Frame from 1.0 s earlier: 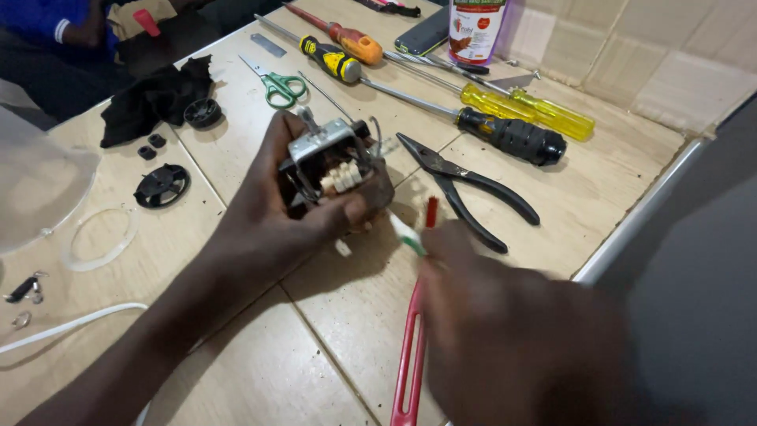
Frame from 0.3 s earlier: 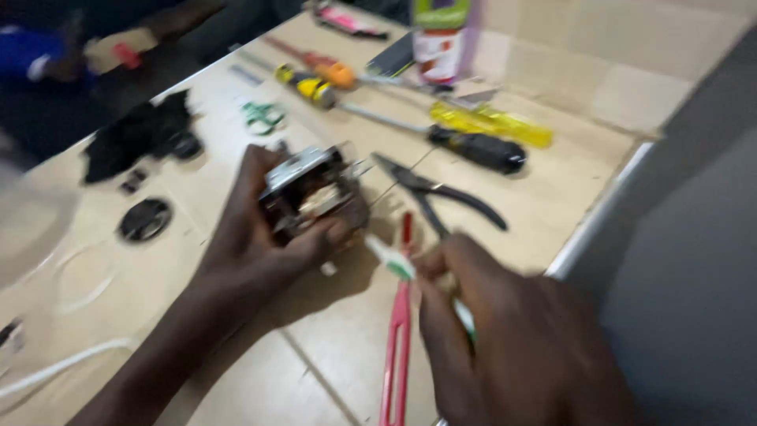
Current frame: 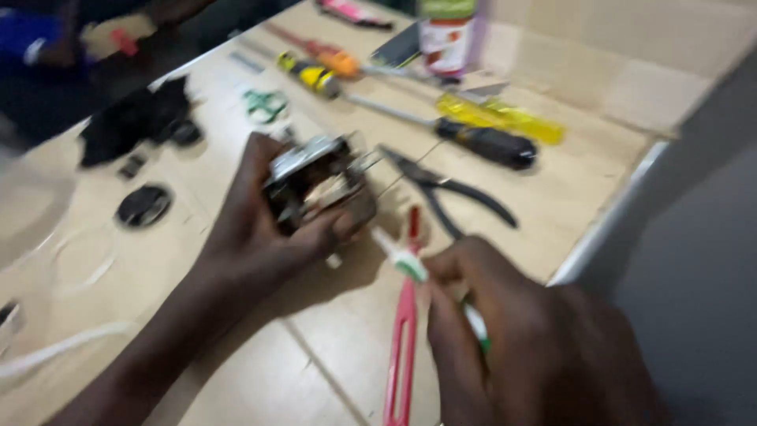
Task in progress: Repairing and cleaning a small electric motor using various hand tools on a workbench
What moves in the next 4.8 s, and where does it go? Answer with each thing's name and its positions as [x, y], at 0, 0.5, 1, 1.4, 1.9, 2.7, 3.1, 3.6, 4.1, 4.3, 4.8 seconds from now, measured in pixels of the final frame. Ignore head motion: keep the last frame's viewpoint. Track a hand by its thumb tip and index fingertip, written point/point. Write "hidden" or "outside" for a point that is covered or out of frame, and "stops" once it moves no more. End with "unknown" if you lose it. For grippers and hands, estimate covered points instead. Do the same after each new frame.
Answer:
small electric motor: [319, 189] [328, 188] [324, 185] [309, 197] [329, 179] [330, 172] [330, 196] [325, 196] [333, 195] [336, 193] [338, 189]
white and green toothbrush: [403, 260] [386, 242] [397, 238] [383, 240] [390, 223] [399, 220] [406, 252] [543, 287] [491, 310] [523, 297] [542, 283]
left hand: [345, 218]/[308, 174] [354, 213]/[311, 182] [346, 201]/[304, 176] [337, 210]/[292, 179] [336, 221]/[297, 195] [347, 198]/[306, 186] [358, 209]/[318, 186] [320, 210]/[316, 180] [323, 199]/[329, 174] [330, 193]/[329, 183] [341, 191]/[319, 148]
right hand: [415, 247]/[418, 238] [414, 268]/[392, 238] [475, 279]/[406, 245] [454, 316]/[391, 259] [435, 309]/[381, 253] [432, 268]/[411, 237] [429, 293]/[437, 298] [600, 351]/[569, 299] [545, 346]/[515, 347] [580, 334]/[555, 317] [594, 325]/[587, 298]

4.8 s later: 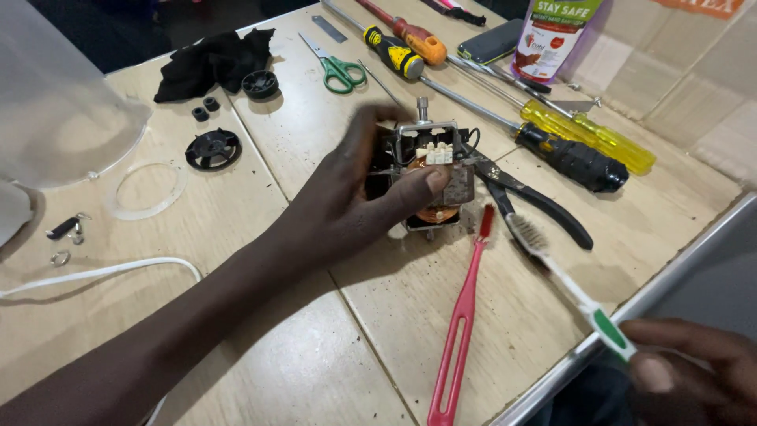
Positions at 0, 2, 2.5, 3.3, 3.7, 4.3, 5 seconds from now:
small electric motor: [428, 173] [442, 158] [453, 175] [443, 177] [443, 165] [433, 164] [442, 162]
white and green toothbrush: [589, 308] [664, 326] [616, 319] [514, 198] [495, 175] [504, 160] [515, 167]
left hand: [438, 174]/[412, 128] [478, 209]/[419, 155] [433, 223]/[470, 119] [445, 212]/[466, 115] [427, 211]/[463, 113] [432, 202]/[461, 111] [429, 201]/[469, 116]
right hand: [640, 360]/[634, 332] [712, 380]/[707, 354] [690, 381]/[676, 356] [538, 243]/[562, 240] [522, 190]/[549, 204] [508, 163]/[512, 173] [521, 193]/[538, 195]

